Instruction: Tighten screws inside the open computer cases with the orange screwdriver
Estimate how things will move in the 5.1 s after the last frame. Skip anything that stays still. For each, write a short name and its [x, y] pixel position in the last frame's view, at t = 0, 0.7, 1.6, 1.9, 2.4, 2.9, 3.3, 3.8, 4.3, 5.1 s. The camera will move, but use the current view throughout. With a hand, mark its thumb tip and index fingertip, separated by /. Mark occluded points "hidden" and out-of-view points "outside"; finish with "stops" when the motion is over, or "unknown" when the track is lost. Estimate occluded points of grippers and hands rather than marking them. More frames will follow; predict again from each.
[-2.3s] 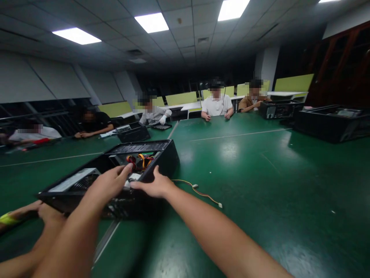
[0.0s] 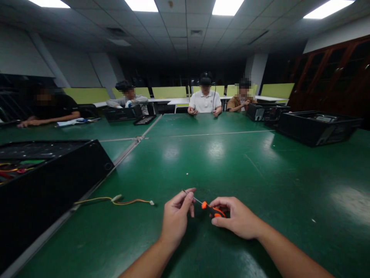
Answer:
orange and black screwdriver: [207, 207] [214, 206] [215, 206] [218, 209] [219, 209] [219, 211] [219, 210] stops
left hand: [192, 194]/[197, 199] [202, 206]/[203, 208] [203, 207]/[204, 209] [204, 216]/[206, 218] [204, 214]/[206, 216] [204, 215]/[206, 217] [205, 212]/[207, 214] [205, 212]/[207, 214] [204, 205]/[205, 208] [204, 211]/[206, 213]
right hand: [213, 224]/[208, 214] [224, 212]/[214, 198] [225, 211]/[218, 202] [227, 211]/[217, 199] [228, 212]/[218, 202] [228, 213]/[218, 203] [229, 213]/[219, 203] [228, 213]/[218, 204] [224, 211]/[218, 207] [228, 210]/[220, 204]

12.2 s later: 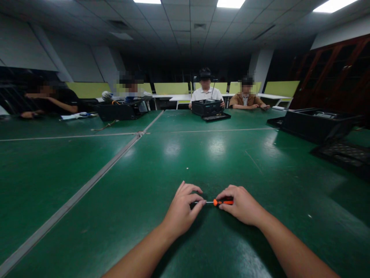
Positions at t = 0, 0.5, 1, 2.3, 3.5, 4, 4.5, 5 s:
orange and black screwdriver: [216, 202] [218, 202] [217, 202] [218, 204] hidden hidden outside [334, 206]
open black computer case with yellow-labelled power supply: hidden hidden hidden hidden outside [314, 196] [224, 222] [222, 219]
left hand: [204, 203]/[206, 206] [205, 206]/[207, 210] [204, 205]/[205, 208] [204, 206]/[207, 208] outside/[346, 177] outside/[335, 228] [181, 194]/[183, 198] [177, 178]/[162, 199]

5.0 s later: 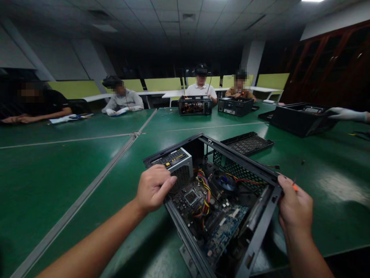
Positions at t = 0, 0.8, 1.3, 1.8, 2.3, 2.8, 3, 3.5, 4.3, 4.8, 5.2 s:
orange and black screwdriver: [295, 187] [277, 146] [275, 146] [273, 146] [270, 147] [276, 139] [282, 139] [223, 158] [221, 162] [221, 162] [227, 184]
open black computer case with yellow-labelled power supply: [214, 205] [223, 191] [228, 190] [227, 192] [226, 191] [217, 196] stops
round CPU cooler fan: [227, 184] [226, 169] [234, 161] [213, 194] [215, 196] [210, 198] stops
left hand: [174, 174]/[163, 192] [231, 176]/[226, 160] [237, 176]/[241, 149] [222, 209]/[222, 185] [221, 209]/[218, 187] [199, 182]/[209, 165] [159, 180]/[175, 172] [149, 192]/[168, 192] unknown
right hand: [280, 179]/[277, 177] [270, 138]/[263, 141] [265, 141]/[260, 141] [263, 142]/[260, 143] [260, 144]/[258, 142] [283, 145]/[279, 140] [283, 134]/[290, 116] [230, 160]/[219, 150] [225, 165]/[215, 155] [230, 166]/[217, 156] [244, 192]/[227, 170]

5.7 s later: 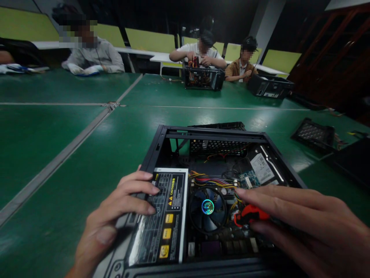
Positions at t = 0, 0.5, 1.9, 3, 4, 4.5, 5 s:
orange and black screwdriver: [243, 218] [230, 218] [201, 179] hidden [215, 234] [143, 204] [257, 192]
open black computer case with yellow-labelled power supply: [213, 203] [213, 203] [213, 203] [213, 203] [122, 226] outside outside
left hand: [116, 233]/[150, 216] [113, 231]/[151, 217] [110, 239]/[152, 220] [128, 232]/[149, 219] [99, 229]/[83, 243] [78, 187]/[67, 192] [12, 160]/outside
right hand: [262, 229]/[241, 199] [252, 232]/[223, 202] [212, 179]/[192, 169] outside/[365, 118] [189, 237]/[204, 175] [126, 190]/[127, 162] [254, 171]/[246, 170]

